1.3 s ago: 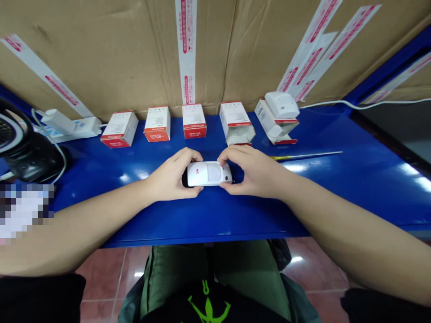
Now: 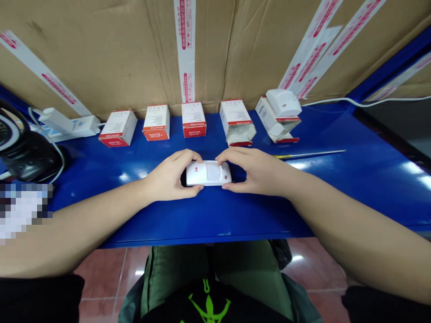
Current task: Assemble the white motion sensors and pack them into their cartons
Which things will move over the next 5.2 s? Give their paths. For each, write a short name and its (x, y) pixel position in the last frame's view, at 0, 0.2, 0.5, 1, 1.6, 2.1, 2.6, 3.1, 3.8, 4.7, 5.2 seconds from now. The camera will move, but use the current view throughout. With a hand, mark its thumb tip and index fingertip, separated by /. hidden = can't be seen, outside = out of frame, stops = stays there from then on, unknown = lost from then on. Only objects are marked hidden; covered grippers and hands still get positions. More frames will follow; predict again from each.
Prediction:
white motion sensor: (207, 175) (207, 175) (207, 175) (208, 176) (198, 158) (185, 136) (182, 134) (192, 148) (199, 170) (196, 166) (195, 164)
tiny screw: hidden hidden hidden hidden hidden (196, 160) (193, 159) (209, 159) (209, 157) (213, 165) (209, 162)
left hand: (200, 186)/(201, 167) (200, 186)/(204, 166) (200, 186)/(204, 165) (202, 187)/(209, 170) (196, 168)/(193, 157) (171, 132)/(169, 134) (176, 142)/(165, 134) (187, 160)/(194, 134) (204, 186)/(207, 153) (207, 183)/(200, 156) (207, 181)/(197, 155)
right hand: (224, 184)/(216, 171) (223, 185)/(216, 171) (222, 187)/(216, 172) (220, 184)/(211, 175) (222, 166)/(214, 153) (207, 160)/(201, 160) (194, 159)/(194, 164) (208, 160)/(212, 159) (204, 162)/(211, 158) (212, 167)/(215, 166) (208, 164)/(210, 165)

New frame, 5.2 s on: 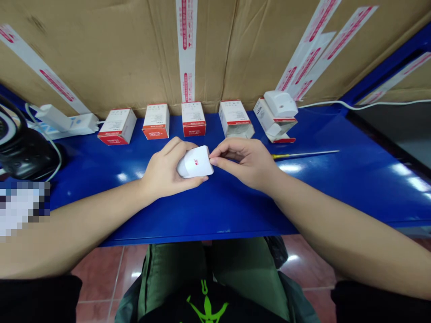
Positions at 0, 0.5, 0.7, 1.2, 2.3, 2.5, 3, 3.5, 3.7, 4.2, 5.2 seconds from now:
white motion sensor: (195, 162) (194, 161) (194, 161) (195, 162) (193, 165) (193, 167) (188, 165) (183, 164) (185, 166) stops
yellow and black screwdriver: (281, 157) (281, 157) (281, 157) (281, 157) (280, 170) (313, 187) (301, 148) (265, 165) (264, 165) stops
left hand: (207, 179)/(197, 154) (207, 177)/(196, 152) (208, 177)/(196, 153) (207, 177)/(197, 153) (199, 176)/(201, 154) (200, 176)/(205, 157) (194, 172)/(195, 160) (192, 173)/(193, 159) (194, 173)/(198, 161) (194, 173)/(197, 163) (197, 176)/(199, 163)
right hand: (208, 161)/(210, 163) (211, 156)/(209, 162) (211, 155)/(206, 161) (210, 155)/(208, 164) (266, 170)/(269, 171) (297, 174)/(304, 183) (295, 165)/(310, 142) (263, 170)/(269, 174) (260, 170)/(266, 173) (258, 171)/(263, 173) (257, 167)/(259, 166)

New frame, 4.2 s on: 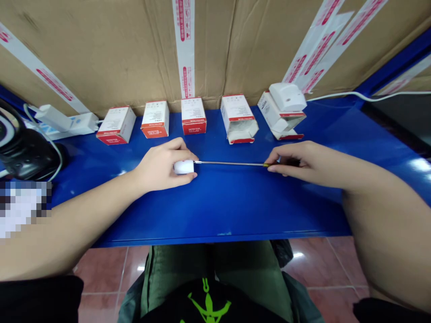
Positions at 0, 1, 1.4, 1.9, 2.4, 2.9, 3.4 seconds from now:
yellow and black screwdriver: (266, 164) (265, 163) (261, 164) (261, 161) (260, 162) (258, 164) (257, 165)
left hand: (193, 173)/(197, 163) (196, 176)/(199, 163) (200, 177)/(200, 164) (202, 178)/(201, 164) (202, 179)/(203, 165) (203, 180)/(203, 166) (205, 183)/(206, 167)
right hand: (261, 171)/(267, 172) (261, 166)/(262, 165) (260, 163)/(266, 172) (261, 162)/(266, 167) (254, 165)/(259, 166) (253, 164)/(258, 171) (246, 165)/(258, 173)

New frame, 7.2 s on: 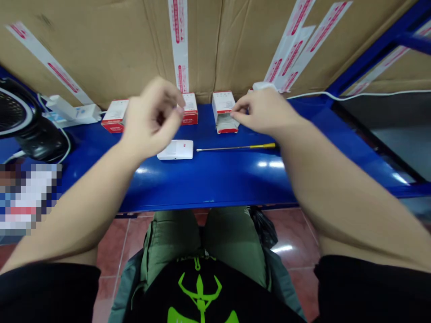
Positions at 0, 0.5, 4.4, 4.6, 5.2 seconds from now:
clear plastic bag: hidden hidden (173, 104) (185, 112) (193, 117)
right hand: (231, 116)/(231, 115) (225, 121)/(222, 124) unknown

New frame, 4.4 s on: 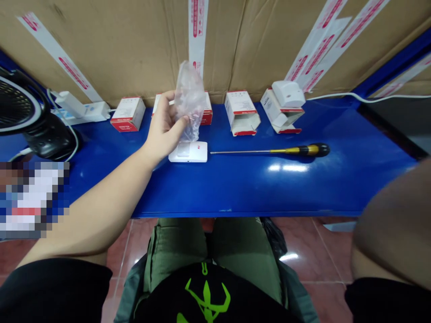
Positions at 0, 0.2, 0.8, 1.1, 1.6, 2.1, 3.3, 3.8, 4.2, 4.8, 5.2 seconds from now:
white motion sensor: (189, 153) (189, 153) (189, 153) (189, 153) (187, 158) (253, 99) (237, 110) (236, 115) (233, 118) (215, 113) (206, 113)
clear plastic bag: (189, 100) (203, 110) (209, 115) (200, 129) (188, 117) (188, 122) (199, 124) (196, 128) (197, 128) (200, 146) (205, 149)
left hand: (189, 121)/(184, 92) (198, 126)/(198, 104) (179, 120)/(185, 118) (198, 141)/(204, 107) (194, 131)/(186, 102) (192, 134)/(184, 118) (211, 134)/(206, 127) (214, 137)/(209, 122) (215, 139)/(209, 122) (202, 124)/(201, 87) (208, 134)/(195, 88)

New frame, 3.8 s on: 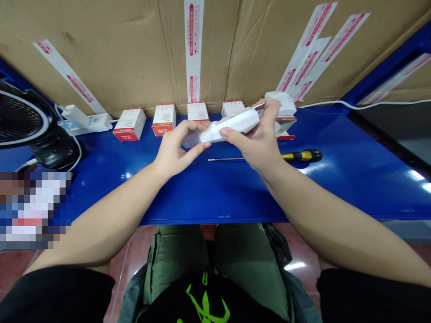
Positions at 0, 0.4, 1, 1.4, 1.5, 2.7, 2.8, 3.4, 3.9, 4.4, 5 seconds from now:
white motion sensor: (231, 126) (228, 129) (212, 124) (203, 124) (201, 123) (213, 140) (214, 141) (217, 127) (226, 126) (230, 132) (227, 129)
clear plastic bag: (194, 138) (196, 138) (199, 154) (203, 158) (204, 163) (215, 146) (215, 146) (224, 124) (230, 122) (232, 130) (229, 125)
left hand: (211, 146)/(206, 132) (212, 148)/(206, 132) (200, 134)/(198, 101) (205, 143)/(193, 102) (200, 137)/(189, 104) (208, 134)/(191, 135) (206, 129)/(192, 134) (219, 150)/(207, 127) (219, 150)/(210, 133) (220, 154)/(215, 136) (220, 153)/(214, 132)
right hand: (216, 134)/(235, 98) (211, 147)/(229, 106) (212, 144)/(217, 99) (213, 137)/(217, 126) (213, 139)/(218, 131) (208, 138)/(210, 130) (209, 137)/(211, 131) (221, 121)/(229, 119) (223, 119)/(224, 112) (215, 130)/(222, 121) (225, 118)/(224, 115)

